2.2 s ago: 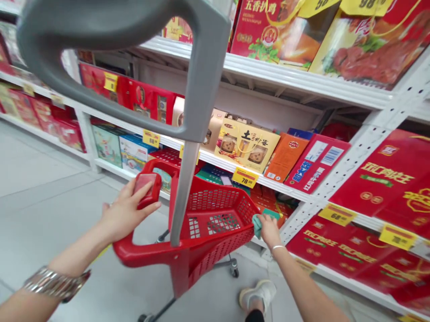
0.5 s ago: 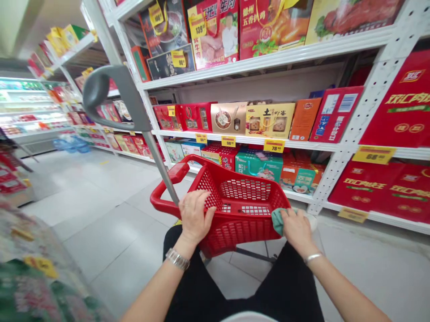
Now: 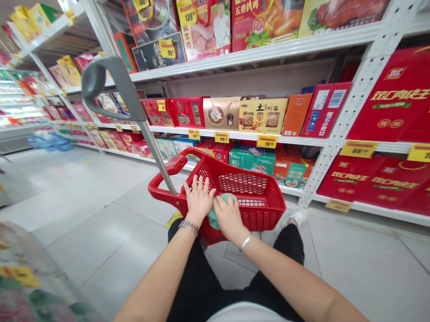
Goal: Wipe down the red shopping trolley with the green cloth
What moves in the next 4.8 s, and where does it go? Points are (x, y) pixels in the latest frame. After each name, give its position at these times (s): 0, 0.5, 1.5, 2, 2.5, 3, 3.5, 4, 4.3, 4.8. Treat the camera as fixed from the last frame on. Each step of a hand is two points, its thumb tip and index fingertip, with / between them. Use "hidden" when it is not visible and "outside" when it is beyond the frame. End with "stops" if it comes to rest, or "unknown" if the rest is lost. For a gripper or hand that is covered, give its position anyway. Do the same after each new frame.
red shopping trolley: (228, 197) (229, 195) (229, 195) (221, 200) (216, 206) (218, 201) (221, 196) (226, 196) (225, 196) (221, 198)
green cloth: (220, 209) (275, 208) (275, 195) (261, 213) (251, 238) (210, 255) (260, 219) (250, 223) (250, 208) (242, 224)
left hand: (213, 188)/(207, 178) (217, 182)/(213, 173) (224, 190)/(221, 183) (216, 194)/(210, 183) (210, 218)/(196, 200) (205, 210)/(193, 196) (209, 205)/(200, 188) (212, 205)/(204, 188) (212, 206)/(204, 189) (206, 205)/(203, 188)
right hand: (223, 210)/(214, 200) (284, 209)/(271, 202) (279, 200)/(276, 191) (262, 218)/(260, 210) (265, 245)/(245, 236) (225, 251)/(209, 246) (269, 221)/(259, 219) (244, 233)/(244, 218) (248, 212)/(248, 194) (248, 236)/(237, 220)

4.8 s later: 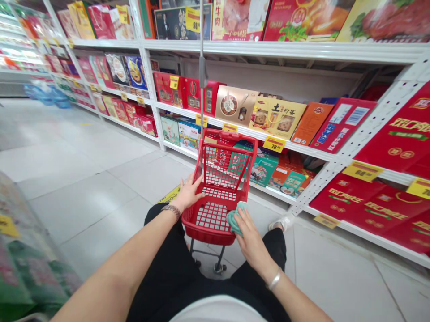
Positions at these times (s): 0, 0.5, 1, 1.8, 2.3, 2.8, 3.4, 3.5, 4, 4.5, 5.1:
red shopping trolley: (218, 190) (222, 196) (226, 199) (235, 201) (241, 192) (243, 186) (235, 185) (239, 183) (230, 186) (244, 192) (241, 188)
green cloth: (235, 219) (251, 183) (239, 207) (244, 212) (236, 212) (253, 185) (257, 177) (268, 170) (236, 190) (262, 195) (249, 216)
left hand: (202, 194)/(202, 176) (200, 192)/(203, 179) (215, 223)/(210, 205) (214, 223)/(212, 203) (218, 214)/(216, 197) (216, 204)/(211, 193) (214, 207)/(216, 204) (214, 208)/(215, 205) (210, 209)/(210, 203) (226, 211)/(225, 199) (217, 197)/(218, 189)
right hand: (238, 232)/(231, 215) (247, 192)/(242, 180) (246, 216)/(235, 198) (255, 217)/(242, 211) (244, 218)/(234, 214) (256, 191)/(249, 188) (258, 180)/(255, 180) (267, 175)/(263, 174) (243, 199)/(233, 194) (266, 202)/(259, 200) (254, 225)/(245, 221)

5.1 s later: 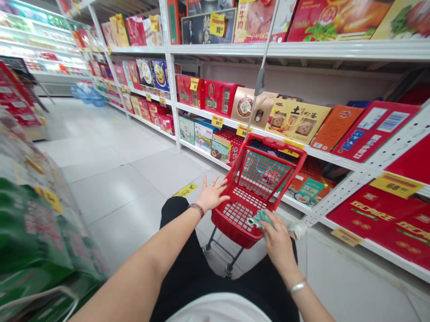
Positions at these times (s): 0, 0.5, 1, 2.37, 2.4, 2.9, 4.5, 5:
red shopping trolley: (254, 190) (251, 183) (252, 186) (249, 185) (250, 185) (255, 184) (241, 176) (244, 179)
green cloth: (261, 218) (268, 213) (292, 212) (272, 195) (279, 196) (252, 186) (247, 195) (272, 193)
left hand: (229, 196)/(230, 188) (256, 213)/(251, 197) (232, 181)/(226, 166) (228, 174)/(220, 164) (228, 175)/(221, 165) (241, 186)/(231, 172) (216, 164)/(221, 159) (238, 176)/(246, 164)
right hand: (266, 228)/(257, 224) (271, 215)/(266, 212) (294, 216)/(289, 215) (282, 207)/(276, 189) (287, 207)/(282, 190) (256, 196)/(253, 183) (241, 209)/(239, 195) (266, 205)/(260, 191)

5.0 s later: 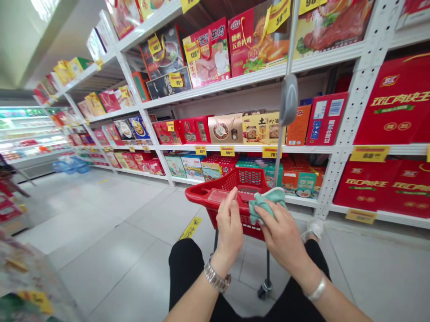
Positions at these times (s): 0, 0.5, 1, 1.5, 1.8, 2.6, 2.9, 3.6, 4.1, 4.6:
red shopping trolley: (235, 201) (248, 196) (249, 195) (242, 190) (236, 195) (251, 207) (253, 207) (265, 198) (259, 197) (262, 198)
green cloth: (265, 205) (283, 183) (264, 180) (257, 182) (268, 183) (282, 195) (249, 213) (266, 203) (273, 196) (268, 213)
left hand: (228, 200)/(233, 185) (226, 187)/(224, 183) (241, 191)/(231, 179) (258, 197)/(243, 177) (249, 200)/(242, 184) (226, 209)/(218, 201) (230, 216)/(224, 205) (232, 223)/(226, 208) (237, 240)/(234, 215) (235, 218)/(232, 205)
right hand: (264, 219)/(253, 207) (277, 188)/(271, 182) (263, 186)/(255, 179) (255, 192)/(249, 189) (268, 192)/(261, 189) (278, 207)/(271, 190) (252, 218)/(243, 206) (266, 211)/(258, 201) (279, 202)/(268, 193) (273, 225)/(261, 214)

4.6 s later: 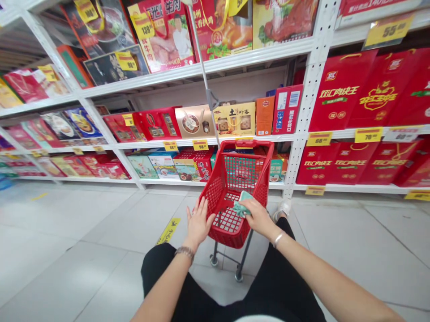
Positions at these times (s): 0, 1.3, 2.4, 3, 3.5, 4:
red shopping trolley: (236, 191) (217, 197) (215, 196) (217, 194) (217, 193) (220, 198)
green cloth: (243, 205) (243, 225) (249, 218) (230, 227) (262, 194) (250, 212)
left hand: (211, 215)/(208, 202) (218, 228)/(206, 215) (217, 218)/(208, 203) (220, 216)/(212, 203) (244, 224)/(234, 203) (209, 204)/(207, 191)
right hand: (248, 215)/(236, 207) (248, 229)/(239, 218) (257, 218)/(247, 210) (234, 234)/(226, 223) (263, 199)/(259, 193) (250, 213)/(245, 206)

